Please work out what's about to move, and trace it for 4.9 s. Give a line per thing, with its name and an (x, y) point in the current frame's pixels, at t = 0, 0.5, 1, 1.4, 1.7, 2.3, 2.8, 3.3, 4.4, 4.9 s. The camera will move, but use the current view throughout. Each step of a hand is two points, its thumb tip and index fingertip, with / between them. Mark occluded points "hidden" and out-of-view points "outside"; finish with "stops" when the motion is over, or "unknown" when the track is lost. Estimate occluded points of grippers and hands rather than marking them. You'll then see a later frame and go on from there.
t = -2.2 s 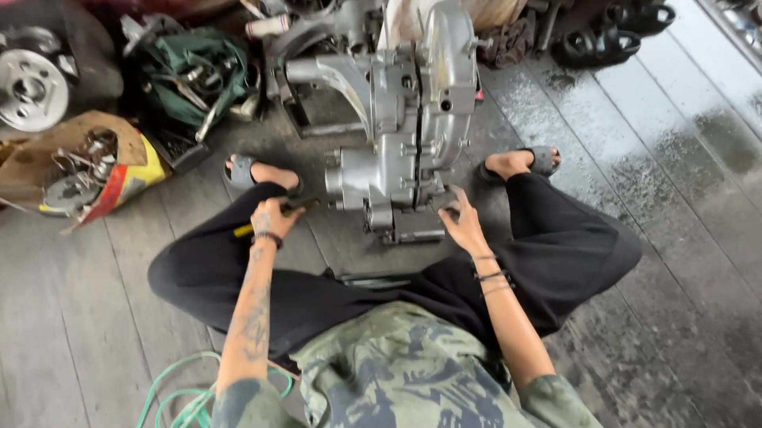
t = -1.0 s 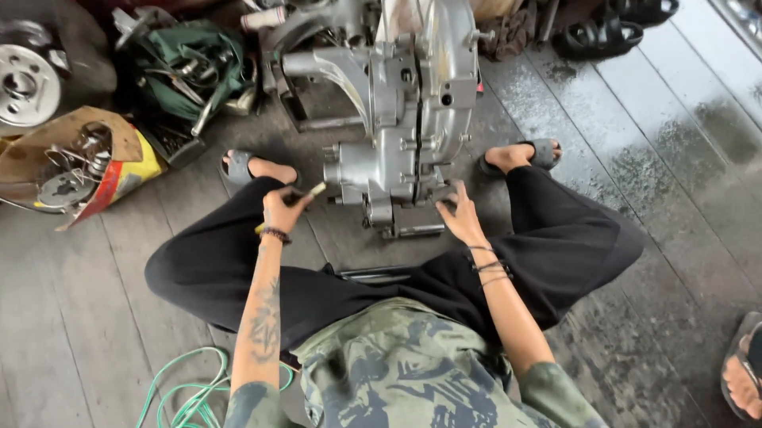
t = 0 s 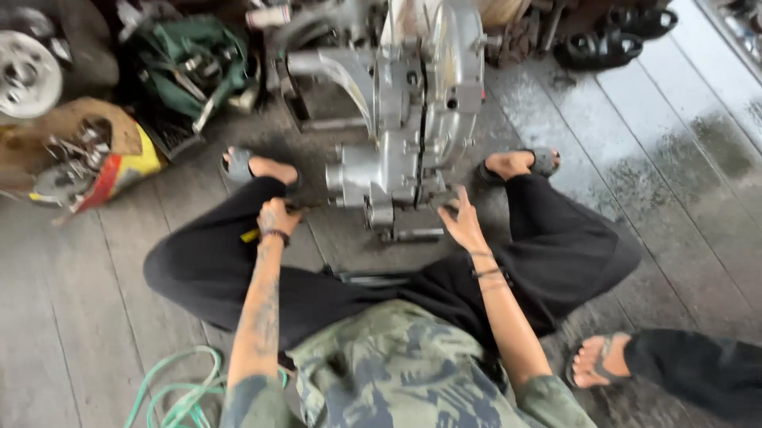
yellow-handled wire brush: (281, 221) (278, 210) (303, 216) (303, 199) (305, 212) (310, 212) (318, 205) (362, 203) (414, 219) (407, 214)
left hand: (304, 214)/(291, 208) (305, 205)/(292, 199) (322, 207)/(314, 208) (326, 185)/(314, 178) (328, 204)/(316, 197) (339, 206)/(326, 195) (349, 205)/(338, 194) (372, 188)/(370, 191) (352, 197)/(331, 170) (350, 195)/(328, 170)
right hand: (439, 209)/(451, 186) (438, 212)/(450, 188) (438, 212)/(452, 187) (439, 212)/(451, 187) (439, 215)/(451, 189) (439, 212)/(453, 187) (436, 214)/(452, 189) (426, 218)/(430, 209) (415, 226)/(406, 214) (409, 219)/(404, 211)

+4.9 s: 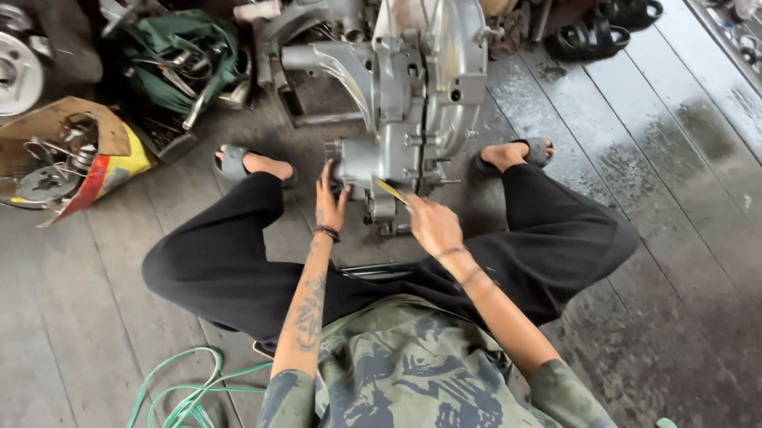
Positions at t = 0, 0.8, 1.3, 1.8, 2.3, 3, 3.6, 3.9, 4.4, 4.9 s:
yellow-handled wire brush: (411, 203) (431, 204) (440, 206) (429, 211) (412, 205) (420, 197) (407, 164) (410, 189) (425, 174) (441, 191)
right hand: (413, 208)/(407, 201) (428, 206)/(427, 198) (441, 212)/(440, 206) (423, 214)/(424, 213) (406, 207)/(411, 203) (414, 196)/(417, 206) (401, 162)/(406, 176) (403, 188)/(410, 196) (416, 172)/(424, 181) (429, 192)/(440, 194)

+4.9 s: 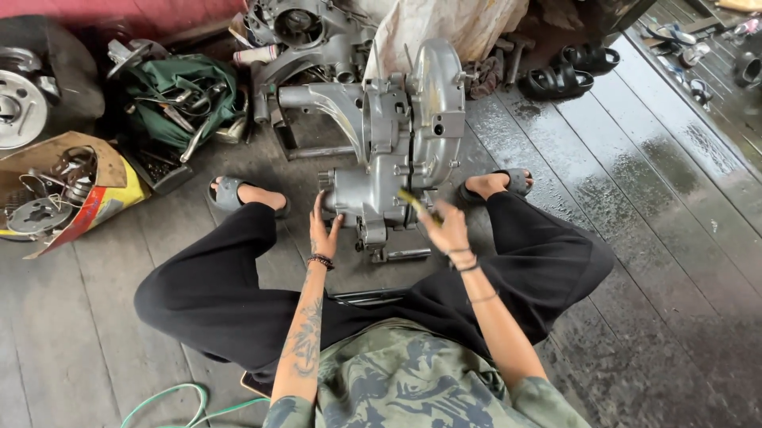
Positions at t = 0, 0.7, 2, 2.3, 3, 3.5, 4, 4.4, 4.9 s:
yellow-handled wire brush: (430, 214) (430, 222) (435, 209) (438, 208) (453, 198) (456, 200) (458, 200) (456, 210) (440, 232)
right hand: (419, 215)/(430, 217) (426, 220)/(428, 216) (427, 207)/(435, 205) (429, 208)/(437, 205) (436, 190)/(447, 192) (442, 192)/(454, 192) (445, 191)/(455, 202) (446, 199)/(465, 218) (432, 206)/(431, 217)

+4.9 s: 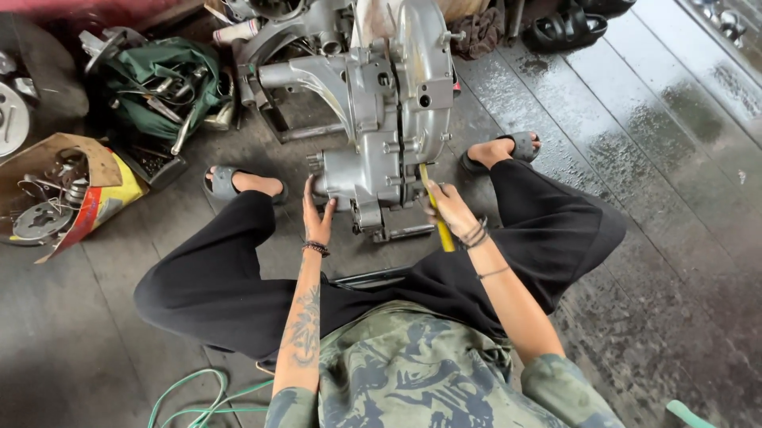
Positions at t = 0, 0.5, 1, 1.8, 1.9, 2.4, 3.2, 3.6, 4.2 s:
yellow-handled wire brush: (437, 209) (461, 204) (457, 194) (449, 184) (452, 185) (448, 191) (453, 192) (448, 179) (451, 182)
right hand: (427, 183)/(428, 194) (457, 207)/(462, 189) (452, 194)/(459, 192) (448, 183)/(457, 187) (446, 176)/(458, 181) (446, 188)/(454, 190) (451, 188)/(458, 188) (442, 182)/(450, 179) (444, 180)/(450, 179)

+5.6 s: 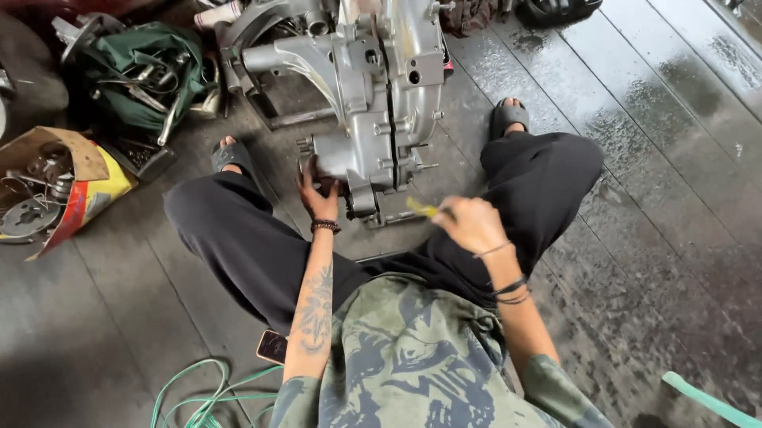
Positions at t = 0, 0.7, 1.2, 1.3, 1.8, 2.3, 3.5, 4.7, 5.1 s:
yellow-handled wire brush: (444, 215) (463, 148) (471, 149) (463, 153) (454, 159) (443, 166) (448, 169) (459, 169) (457, 159)
right hand: (437, 219)/(446, 215) (456, 150)/(469, 148) (465, 151)/(477, 149) (455, 154)/(467, 152) (451, 161)/(461, 156) (434, 169)/(445, 165) (438, 170)/(450, 167) (450, 174)/(462, 168) (445, 165)/(460, 159)

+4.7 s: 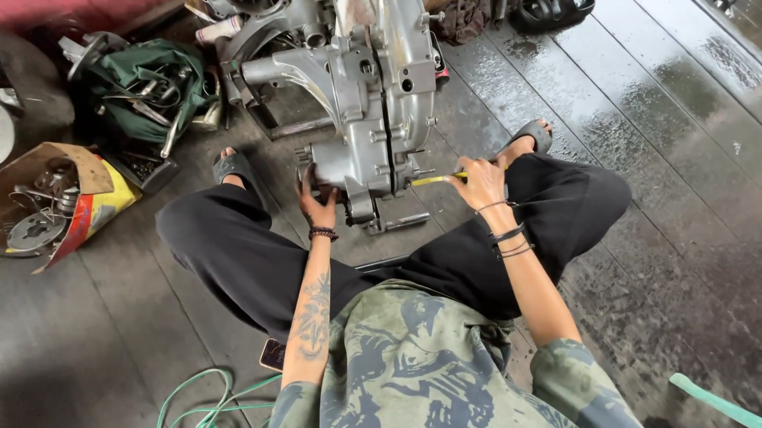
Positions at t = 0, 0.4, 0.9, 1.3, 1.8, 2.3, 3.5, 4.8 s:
yellow-handled wire brush: (455, 176) (452, 166) (447, 176) (445, 176) (444, 160) (455, 162) (395, 194) (379, 191)
left hand: (338, 191)/(310, 164) (338, 188)/(309, 164) (338, 190)/(311, 165) (338, 189)/(312, 164) (339, 189)/(310, 165) (339, 189)/(309, 164) (338, 190)/(309, 167) (362, 205)/(339, 187)
right hand: (446, 180)/(458, 174) (440, 172)/(455, 165) (436, 178)/(450, 175) (435, 181)/(448, 176) (434, 161)/(447, 159) (448, 160)/(462, 161) (393, 196)/(397, 201) (388, 220)/(383, 190)

